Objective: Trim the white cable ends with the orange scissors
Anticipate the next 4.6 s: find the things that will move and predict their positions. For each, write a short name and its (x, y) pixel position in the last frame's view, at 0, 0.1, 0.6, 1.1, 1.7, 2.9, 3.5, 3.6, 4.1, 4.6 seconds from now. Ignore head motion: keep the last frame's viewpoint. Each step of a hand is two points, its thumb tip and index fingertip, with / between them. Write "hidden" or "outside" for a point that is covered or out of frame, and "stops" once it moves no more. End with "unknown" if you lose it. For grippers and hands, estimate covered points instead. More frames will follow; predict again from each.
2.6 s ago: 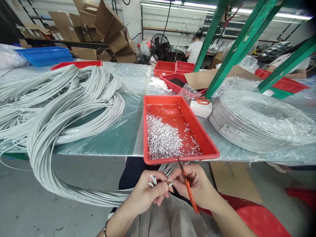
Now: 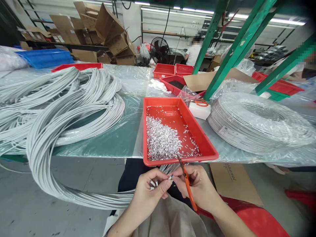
orange-handled scissors: (187, 184) (185, 183) (196, 174) (185, 198) (202, 178) (186, 184) (190, 173) (196, 157) (187, 195) (187, 198)
bunch of white cables: (157, 184) (157, 184) (157, 175) (151, 184) (147, 182) (154, 185) (156, 185) (156, 182) (152, 183) (152, 187)
left hand: (172, 179)/(168, 185) (173, 180)/(169, 186) (162, 176)/(165, 176) (165, 179)/(163, 184) (160, 177)/(162, 183) (168, 181)/(167, 187) (169, 182)/(171, 189) (171, 181)/(171, 186) (164, 175)/(164, 179) (169, 181)/(169, 187)
right hand: (167, 183)/(170, 188) (168, 178)/(174, 186) (191, 182)/(185, 155) (189, 208)/(176, 183) (192, 184)/(188, 159) (166, 185)/(172, 187) (174, 164)/(177, 169) (181, 153)/(185, 157) (192, 207)/(178, 180) (190, 208)/(181, 191)

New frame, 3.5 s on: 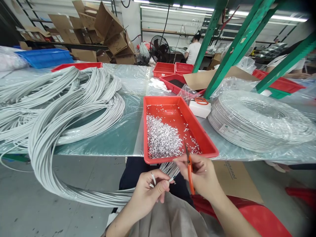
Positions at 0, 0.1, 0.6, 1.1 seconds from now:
orange-handled scissors: (190, 170) (196, 155) (188, 191) (188, 195)
left hand: (170, 179)/(171, 186) (171, 178)/(172, 183) (164, 172)/(165, 176) (169, 178)/(169, 184)
right hand: (174, 162)/(178, 167) (181, 151)/(185, 155) (193, 203)/(179, 177) (190, 204)/(181, 188)

